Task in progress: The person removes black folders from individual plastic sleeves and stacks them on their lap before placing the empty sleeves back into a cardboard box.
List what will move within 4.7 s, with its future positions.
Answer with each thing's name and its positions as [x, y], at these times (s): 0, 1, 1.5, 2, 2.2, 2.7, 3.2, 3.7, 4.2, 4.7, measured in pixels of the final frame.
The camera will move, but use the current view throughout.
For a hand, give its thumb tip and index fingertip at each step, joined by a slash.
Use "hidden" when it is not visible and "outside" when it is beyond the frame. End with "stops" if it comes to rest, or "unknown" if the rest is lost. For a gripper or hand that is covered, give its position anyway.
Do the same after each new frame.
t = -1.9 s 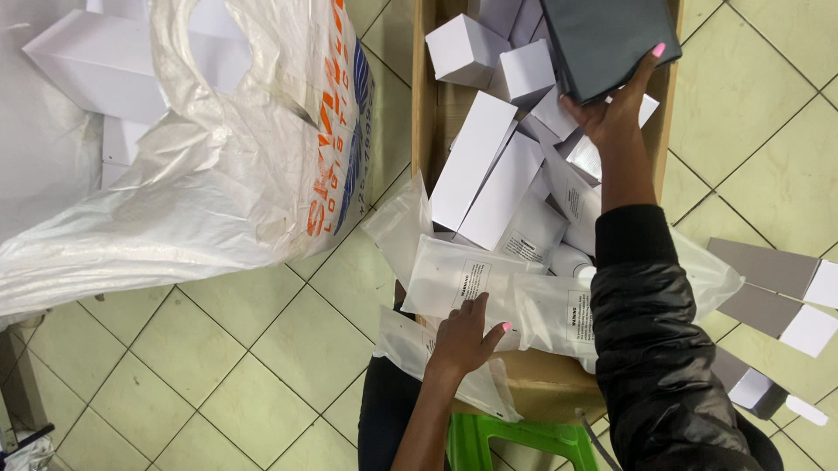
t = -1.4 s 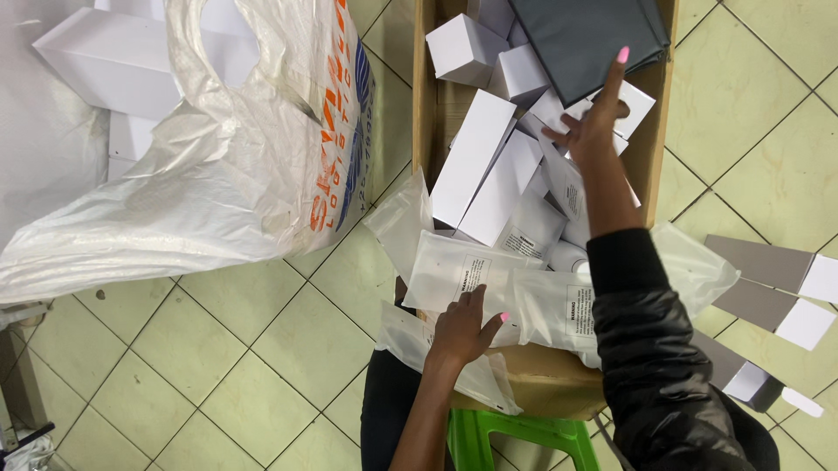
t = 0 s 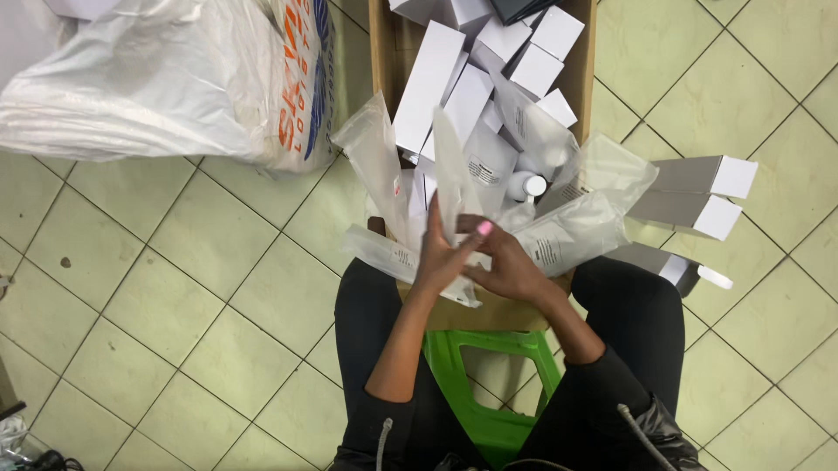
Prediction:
frosted plastic sleeve: [449, 190] [365, 200] [354, 184] [364, 176] [382, 178] [404, 186] [387, 175] [414, 170] [406, 177] [284, 149]
frosted plastic sleeve: [566, 235] [566, 235] [566, 235] [566, 235] [523, 227] [517, 236] [492, 160] [438, 155] [406, 176] hidden
frosted plastic sleeve: [399, 259] [399, 259] [399, 259] [399, 259] [399, 259] [399, 259] [399, 259] [399, 259] [399, 259] [394, 210]
crumpled clear plastic bag: hidden [578, 218] [592, 140] [661, 165] [630, 164] stops
left hand: [474, 230]/[432, 188] [341, 204]/[349, 193] [331, 196]/[334, 185] [381, 195]/[360, 180] [382, 193]/[364, 179] [378, 190]/[388, 180] [378, 191]/[384, 177] [400, 199]/[419, 170] [388, 182]/[381, 172] [323, 197]/[317, 188]
right hand: [464, 261]/[458, 225] [497, 225]/[492, 217] [660, 158]/[648, 135] [583, 191]/[606, 162] [523, 230]/[526, 188] [539, 240]/[539, 193] [513, 198]/[544, 179] [460, 226]/[446, 196] [447, 224]/[459, 192] [416, 211]/[405, 172]

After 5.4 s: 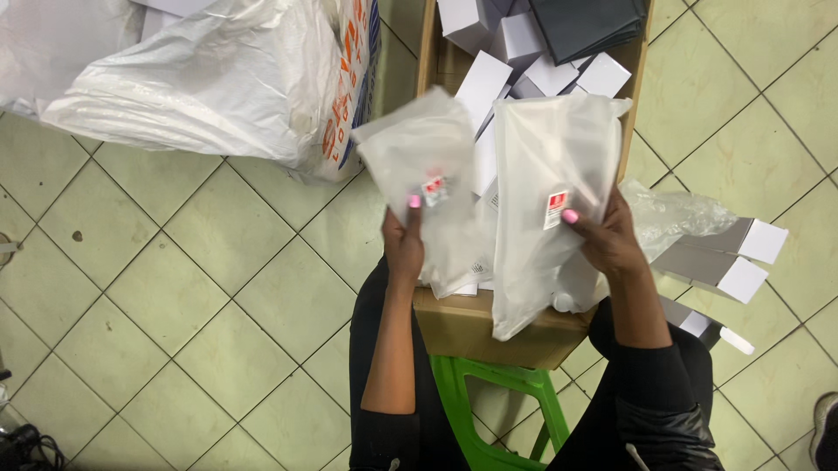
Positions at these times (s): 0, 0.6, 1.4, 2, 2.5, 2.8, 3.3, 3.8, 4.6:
frosted plastic sleeve: [426, 183] [435, 193] [313, 166] [501, 245] [483, 241] [467, 233] [507, 242] [388, 172] [423, 182]
frosted plastic sleeve: [553, 209] [449, 191] hidden hidden hidden hidden hidden hidden hidden
frosted plastic sleeve: hidden hidden [434, 171] [518, 239] [526, 199] [555, 237] [525, 235] hidden hidden
frosted plastic sleeve: [520, 203] [520, 203] [520, 203] hidden hidden hidden hidden [517, 206] [607, 178]
left hand: [415, 202]/[418, 189] [414, 211]/[408, 203] [362, 219]/[351, 205] [464, 218]/[472, 206] [451, 221]/[458, 207] [447, 221]/[449, 204] [462, 215]/[474, 192] [391, 199]/[372, 185] [410, 198]/[399, 182]
right hand: [560, 207]/[580, 171] [500, 201]/[528, 171] [457, 226]/[455, 203] [556, 220]/[587, 189] [572, 211]/[611, 182] [579, 204]/[627, 160] [548, 204]/[569, 205] [541, 203]/[543, 194] [621, 216]/[684, 207]

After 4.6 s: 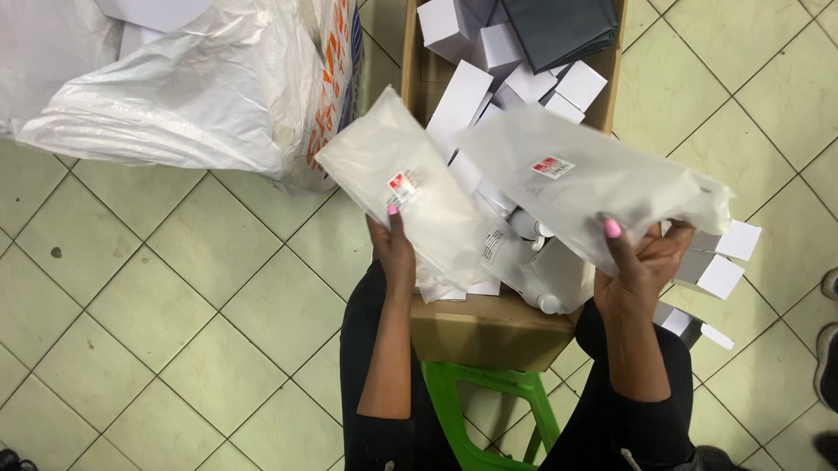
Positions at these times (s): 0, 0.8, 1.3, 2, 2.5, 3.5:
frosted plastic sleeve: [406, 190] [383, 176] [385, 174] [464, 233] [452, 202] [488, 227]
frosted plastic sleeve: [583, 183] [402, 179] [391, 183] [467, 246] [462, 210] hidden
frosted plastic sleeve: [563, 272] [563, 272] [563, 272] [595, 243] [648, 219] [500, 224]
left hand: [393, 206]/[382, 190] [398, 207]/[366, 197] [391, 212]/[359, 197] [438, 247]/[435, 223] [436, 212]/[437, 203] [447, 214]/[468, 212]
right hand: [596, 219]/[655, 210] [507, 234]/[513, 227] [514, 246]/[519, 234] [590, 241]/[584, 243] [660, 225]/[655, 211] [519, 227]/[533, 214]

